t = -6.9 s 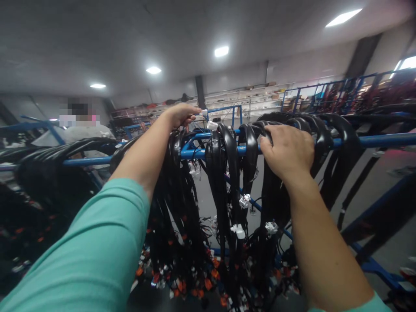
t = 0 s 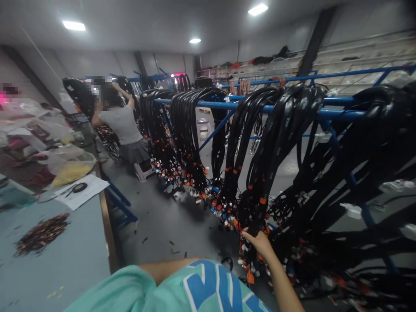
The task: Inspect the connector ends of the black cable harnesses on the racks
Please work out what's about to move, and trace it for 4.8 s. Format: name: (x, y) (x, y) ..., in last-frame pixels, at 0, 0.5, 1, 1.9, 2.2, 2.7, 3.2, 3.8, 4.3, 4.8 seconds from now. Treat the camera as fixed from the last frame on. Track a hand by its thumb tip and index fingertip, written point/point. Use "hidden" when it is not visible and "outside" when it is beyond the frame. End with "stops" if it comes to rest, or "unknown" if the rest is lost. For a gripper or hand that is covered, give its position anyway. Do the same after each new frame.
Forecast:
black cable harness with connectors: (266, 173) (268, 178) (271, 183) (307, 191) (302, 194) (307, 199) (305, 198) (289, 194) (278, 189) (267, 188)
right hand: (244, 231)/(244, 231) (242, 228)/(242, 224) (232, 226)/(235, 226) (256, 212)/(249, 216) (257, 214)/(249, 222) (275, 223)/(261, 221) (277, 227)/(257, 228) (265, 238)/(286, 226) (265, 229)/(263, 231) (293, 231)/(293, 244)

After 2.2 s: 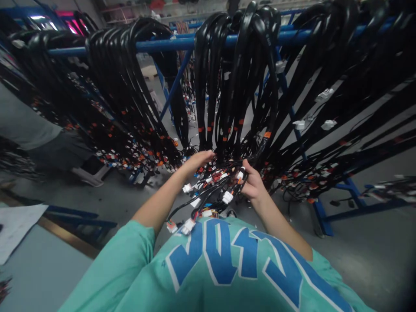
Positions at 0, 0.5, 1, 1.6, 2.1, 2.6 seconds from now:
black cable harness with connectors: (270, 126) (275, 128) (273, 128) (261, 130) (253, 128) (243, 132)
left hand: (209, 155)/(213, 161) (240, 182)/(236, 190) (235, 167)/(238, 177) (248, 168)/(241, 184) (257, 164)/(243, 180) (254, 161)/(254, 173)
right hand: (240, 158)/(236, 167) (254, 159)/(243, 163) (255, 161)/(241, 170) (250, 173)/(260, 158) (249, 166)/(247, 169) (267, 157)/(268, 167)

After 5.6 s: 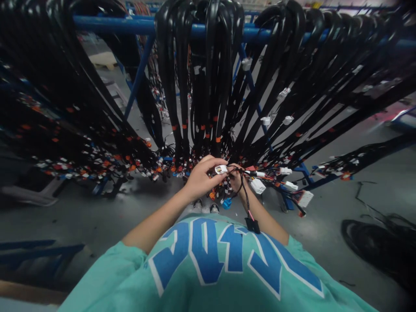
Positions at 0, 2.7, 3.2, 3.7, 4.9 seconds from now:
black cable harness with connectors: (218, 130) (226, 129) (231, 127) (229, 125) (218, 116)
left hand: (226, 174)/(228, 165) (206, 155)/(230, 165) (192, 158)/(206, 166) (202, 184)/(203, 184) (156, 197)/(157, 197)

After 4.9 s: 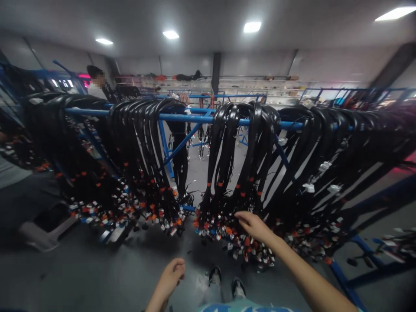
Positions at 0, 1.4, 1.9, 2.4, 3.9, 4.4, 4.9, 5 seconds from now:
black cable harness with connectors: (211, 172) (183, 157) (184, 160) (197, 166) (203, 175) (208, 173) (207, 177) (206, 177)
left hand: (185, 264)/(184, 263) (188, 154)/(189, 156) (187, 155)/(190, 157) (202, 166)/(201, 168) (204, 197)/(209, 192) (212, 199)/(213, 195) (216, 208)/(210, 198) (214, 208)/(209, 198)
right hand: (242, 221)/(234, 216) (227, 116)/(227, 115) (227, 117)/(226, 114) (249, 110)/(251, 104) (243, 104)/(240, 115) (214, 217)/(217, 210) (215, 229)/(215, 222) (223, 230)/(223, 224)

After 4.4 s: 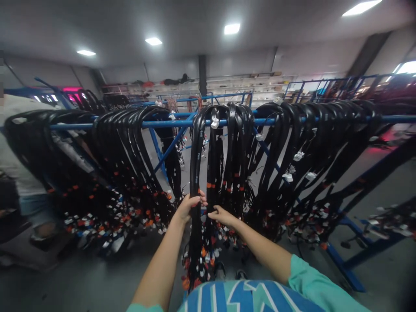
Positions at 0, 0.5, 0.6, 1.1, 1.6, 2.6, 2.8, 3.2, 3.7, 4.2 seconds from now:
black cable harness with connectors: (195, 173) (197, 178) (196, 178) (184, 178) (194, 179) (203, 171) stops
black cable harness with connectors: (210, 176) (214, 176) (216, 177) (241, 172) (232, 177) (229, 177) (230, 177) (239, 176) (245, 178) (248, 179)
left hand: (201, 197)/(202, 194) (208, 206)/(202, 198) (206, 206)/(201, 198) (189, 205)/(186, 200) (203, 201)/(199, 195) (247, 235)/(248, 238) (256, 229)/(259, 232) (282, 225)/(287, 228) (287, 218)/(296, 222) (282, 215)/(291, 219)
right hand: (208, 215)/(211, 208) (209, 227)/(210, 220) (217, 227)/(217, 221) (270, 206)/(270, 200) (243, 231)/(238, 225) (233, 213)/(235, 213) (248, 217)/(246, 219) (282, 224)/(279, 225) (298, 233)/(295, 216) (306, 232)/(296, 219)

